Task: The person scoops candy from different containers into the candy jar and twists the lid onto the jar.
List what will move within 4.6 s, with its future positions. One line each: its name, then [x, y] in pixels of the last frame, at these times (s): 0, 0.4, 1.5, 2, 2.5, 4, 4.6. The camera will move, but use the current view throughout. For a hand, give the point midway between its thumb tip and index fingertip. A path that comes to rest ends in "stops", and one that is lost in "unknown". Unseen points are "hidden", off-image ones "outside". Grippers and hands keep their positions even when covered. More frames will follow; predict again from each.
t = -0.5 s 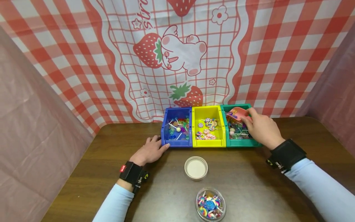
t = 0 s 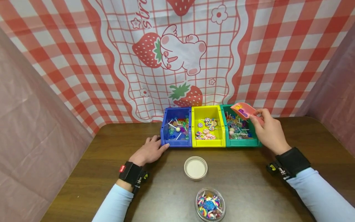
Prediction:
pink plastic scoop: [245, 111] [244, 110] [222, 136] [221, 151] [221, 184] [227, 178] [251, 129]
right hand: [256, 115] [256, 114] [237, 133] [234, 144] [228, 170] [234, 168] [260, 126]

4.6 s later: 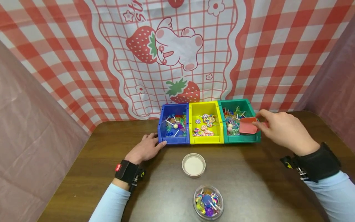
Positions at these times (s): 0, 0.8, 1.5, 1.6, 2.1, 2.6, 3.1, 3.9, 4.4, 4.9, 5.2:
pink plastic scoop: [249, 126] [243, 119] [237, 115] [236, 115] [234, 115] [234, 113] [234, 116] [233, 117] [232, 118] [237, 119] [239, 118]
right hand: [258, 122] [245, 115] [243, 113] [242, 114] [239, 114] [242, 109] [242, 111] [240, 113] [239, 114] [246, 113] [250, 114]

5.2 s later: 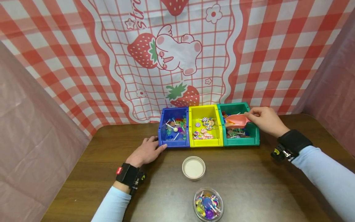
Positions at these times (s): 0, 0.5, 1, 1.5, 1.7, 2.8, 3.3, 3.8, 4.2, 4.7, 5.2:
pink plastic scoop: [237, 121] [241, 118] [238, 128] [230, 162] [228, 179] [222, 196] [217, 195] [224, 194] [221, 190] [221, 180] [217, 197]
right hand: [248, 117] [254, 115] [251, 125] [247, 160] [247, 179] [240, 196] [235, 197] [239, 197] [241, 194] [237, 186] [234, 201]

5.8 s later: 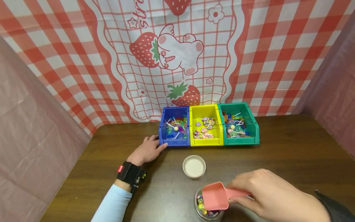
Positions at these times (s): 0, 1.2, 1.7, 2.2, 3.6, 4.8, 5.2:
pink plastic scoop: [216, 196] [239, 121] [234, 134] [225, 196] [224, 193] [217, 196] [217, 198]
right hand: [231, 199] [252, 125] [250, 136] [241, 187] [238, 189] [220, 186] [221, 186]

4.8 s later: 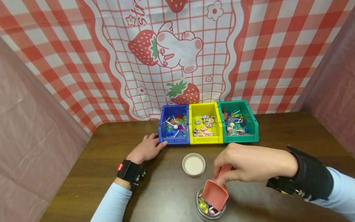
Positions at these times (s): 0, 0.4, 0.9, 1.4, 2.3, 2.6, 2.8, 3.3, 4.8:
pink plastic scoop: [216, 194] [216, 195] [218, 193] [222, 159] [242, 124] [241, 129] [240, 129] [240, 129] [245, 129]
right hand: [220, 183] [220, 183] [222, 183] [238, 150] [258, 125] [253, 132] [250, 137] [247, 142] [231, 164]

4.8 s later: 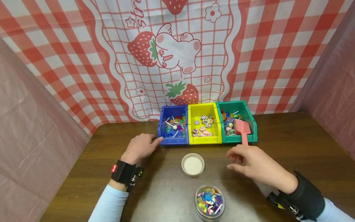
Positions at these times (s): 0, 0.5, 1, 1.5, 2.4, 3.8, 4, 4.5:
round cream jar lid: [192, 164] [192, 164] [194, 165] [194, 165] [196, 155] [209, 183] [210, 184] [211, 186]
left hand: [164, 141] [186, 149] [202, 166] [204, 167] [203, 153] [202, 192] [206, 192] [208, 193]
right hand: [229, 163] [215, 191] [211, 199] [211, 199] [212, 192] [214, 190] stops

